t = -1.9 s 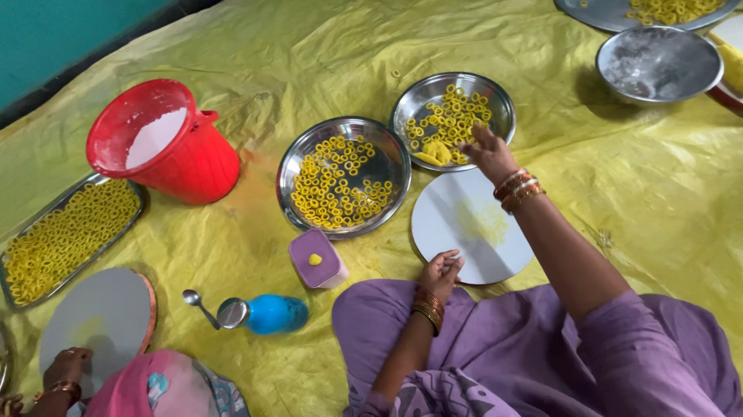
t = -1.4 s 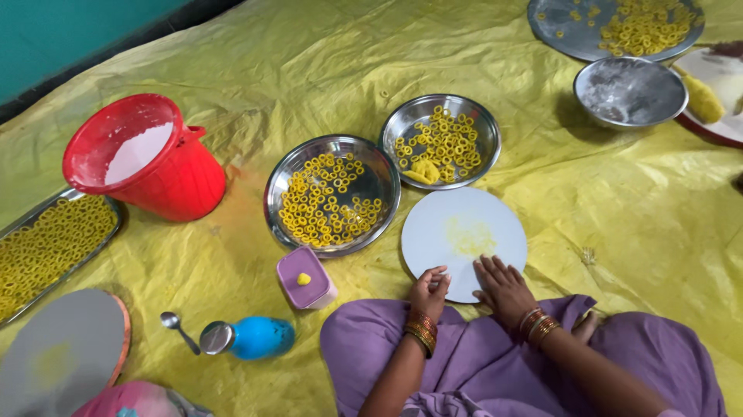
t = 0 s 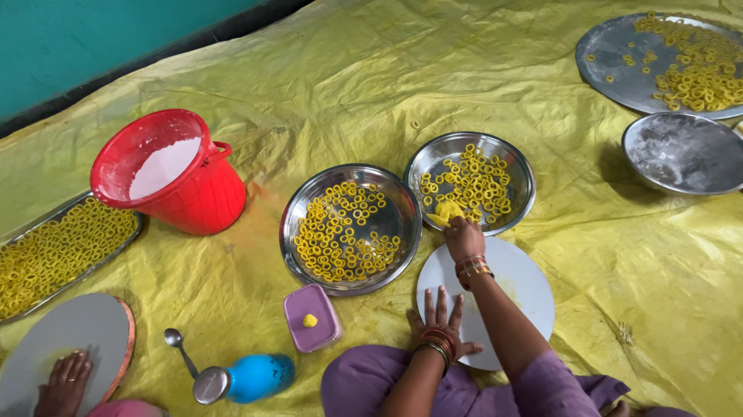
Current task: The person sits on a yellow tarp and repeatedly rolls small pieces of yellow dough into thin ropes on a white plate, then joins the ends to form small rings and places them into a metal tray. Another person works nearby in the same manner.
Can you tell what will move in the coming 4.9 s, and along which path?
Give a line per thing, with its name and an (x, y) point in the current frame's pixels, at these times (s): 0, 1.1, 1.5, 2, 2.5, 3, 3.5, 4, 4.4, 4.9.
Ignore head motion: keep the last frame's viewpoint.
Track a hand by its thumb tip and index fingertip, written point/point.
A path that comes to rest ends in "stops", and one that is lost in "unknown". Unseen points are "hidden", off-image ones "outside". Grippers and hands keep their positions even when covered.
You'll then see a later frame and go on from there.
yellow dough rope (longer piece): hidden hidden hidden (510, 345) hidden hidden hidden hidden (474, 285) (496, 277)
left hand: (482, 351)/(459, 294) (440, 326)/(452, 301) (453, 322)/(443, 288) (453, 324)/(444, 289) (454, 329)/(443, 290) (445, 356)/(439, 298) (441, 366)/(430, 298) (451, 372)/(432, 296) (439, 365)/(432, 295) (449, 371)/(431, 300)
right hand: (446, 227)/(451, 224) (451, 322)/(481, 293) (460, 285)/(501, 260) (452, 296)/(489, 266) (457, 292)/(494, 267) (455, 306)/(484, 277) (442, 320)/(469, 289) (465, 307)/(469, 293) (440, 323)/(473, 287) (479, 276)/(528, 258)

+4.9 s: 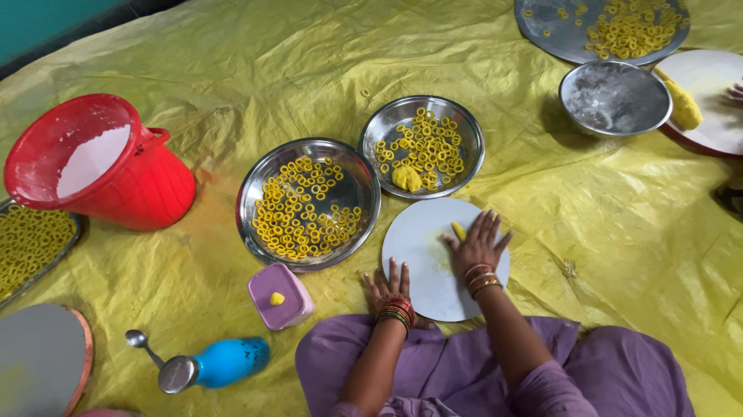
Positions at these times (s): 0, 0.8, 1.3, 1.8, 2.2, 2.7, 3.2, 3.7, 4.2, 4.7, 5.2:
yellow dough rope (longer piece): (460, 232) (450, 234) (453, 238) (457, 242) (461, 270) (453, 236) (456, 265) (450, 252) (455, 242) (458, 255) (450, 239)
right hand: (444, 233)/(486, 210) (428, 248)/(464, 222) (467, 261)/(452, 244) (406, 236)/(432, 202) (426, 305)/(445, 260) (403, 234)/(424, 199) (431, 292)/(449, 251) (421, 254)/(450, 219) (421, 241)/(447, 206) (420, 288)/(440, 251) (409, 252)/(434, 217)

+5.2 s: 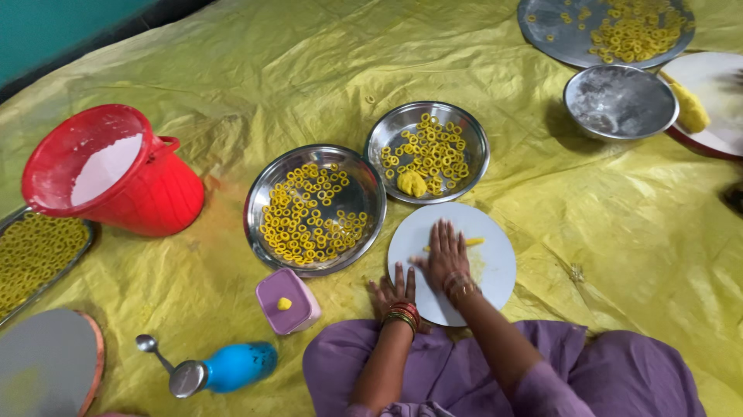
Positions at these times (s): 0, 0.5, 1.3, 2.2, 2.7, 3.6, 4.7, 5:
yellow dough rope (longer piece): (454, 244) (459, 242) (466, 254) (468, 234) (477, 257) (481, 270) (468, 279) (471, 262)
left hand: (428, 329)/(410, 266) (431, 331)/(411, 265) (434, 332)/(415, 266) (434, 332)/(415, 264) (436, 334)/(418, 266) (432, 329)/(417, 266) (434, 310)/(418, 261) (430, 332)/(416, 266)
right hand: (413, 257)/(438, 223) (424, 254)/(450, 220) (450, 270)/(475, 232) (457, 224)/(486, 197) (466, 273)/(496, 236) (432, 292)/(439, 253) (430, 308)/(433, 268) (431, 269)/(444, 232)

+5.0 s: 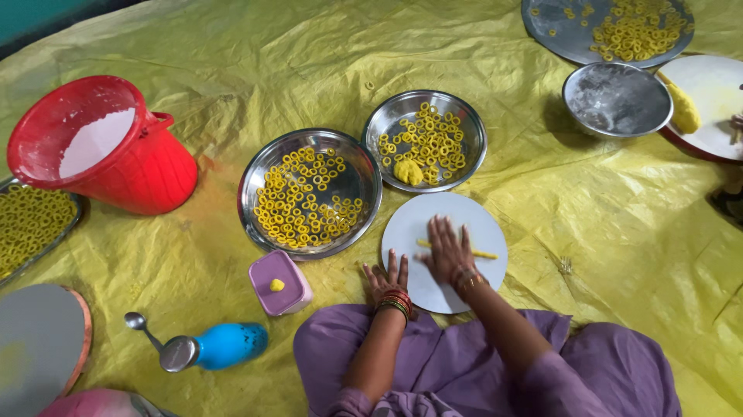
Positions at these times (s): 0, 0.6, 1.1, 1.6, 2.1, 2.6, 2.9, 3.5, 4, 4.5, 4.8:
yellow dough rope (longer piece): (457, 250) (458, 266) (460, 264) (464, 244) (459, 262) (459, 267) (455, 266) (433, 284) (426, 279) (411, 270) (415, 256)
yellow dough rope (shorter piece): hidden hidden hidden hidden hidden hidden hidden hidden hidden (437, 257) (444, 238)
left hand: (413, 317)/(403, 252) (415, 317)/(403, 251) (415, 317)/(402, 252) (416, 319)/(401, 251) (415, 319)/(401, 250) (419, 318)/(403, 251) (433, 305)/(404, 260) (429, 284)/(432, 278) (405, 269)/(410, 264) (392, 261)/(401, 255) (397, 267)/(391, 251)
right hand: (418, 256)/(432, 220) (425, 296)/(443, 256) (426, 285)/(455, 250) (442, 231)/(473, 207) (434, 279)/(462, 245) (436, 291)/(460, 258) (467, 272)/(466, 264) (443, 285)/(438, 284) (446, 283)/(442, 281) (427, 291)/(425, 266) (434, 259)/(427, 250)

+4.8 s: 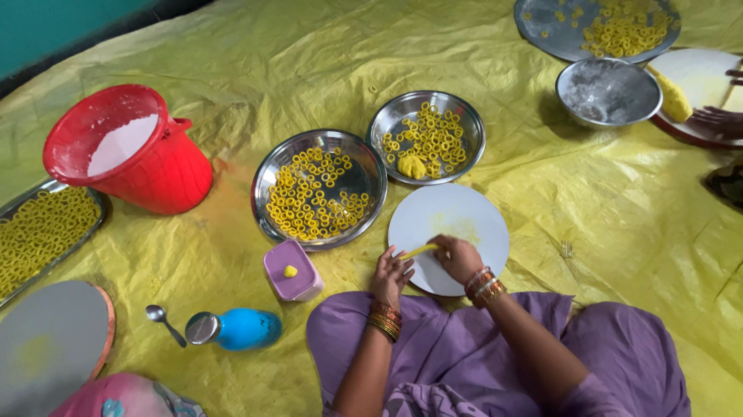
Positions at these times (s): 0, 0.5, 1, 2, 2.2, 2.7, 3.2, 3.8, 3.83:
yellow dough rope (longer piece): (418, 250) (439, 250) (447, 256) (447, 255) (443, 252) (442, 236) (446, 238) (450, 264) (451, 265)
yellow dough rope (shorter piece): (444, 232) (454, 207) (451, 202) (441, 191) stops
left hand: (401, 261)/(395, 247) (411, 265)/(411, 252) (416, 264)/(417, 255) (417, 263)/(418, 257) (411, 259)/(413, 254) (387, 288)/(379, 275) (403, 266)/(389, 239) (398, 257)/(396, 253) (398, 256)/(397, 252)
right hand: (436, 252)/(428, 244) (441, 248)/(450, 218) (465, 212)/(466, 205) (466, 265)/(460, 253) (452, 268)/(455, 241) (419, 241)/(452, 212) (422, 248)/(453, 220) (415, 293)/(439, 256) (414, 292)/(437, 255)

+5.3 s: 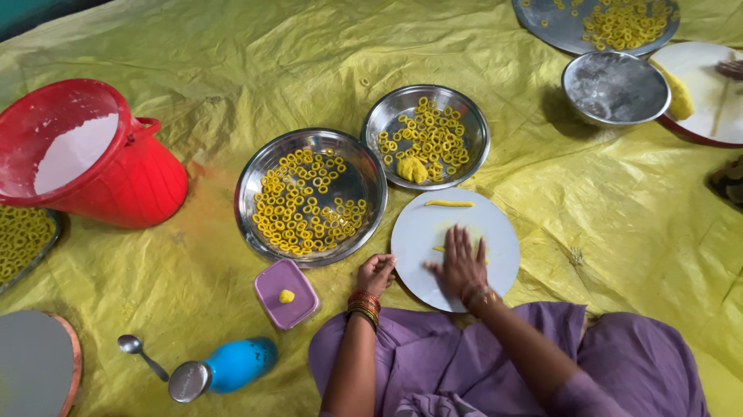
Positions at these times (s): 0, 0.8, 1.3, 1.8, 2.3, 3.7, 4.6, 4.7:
yellow dough rope (longer piece): (457, 253) (462, 249) (465, 265) (468, 283) (472, 251) (473, 268) (476, 252) (472, 249)
right hand: (425, 263)/(451, 228) (439, 243)/(473, 217) (444, 287)/(470, 249) (447, 319)/(472, 277) (455, 257)/(485, 223) (463, 290)/(492, 253) (507, 253)/(506, 246) (497, 246)/(495, 240)

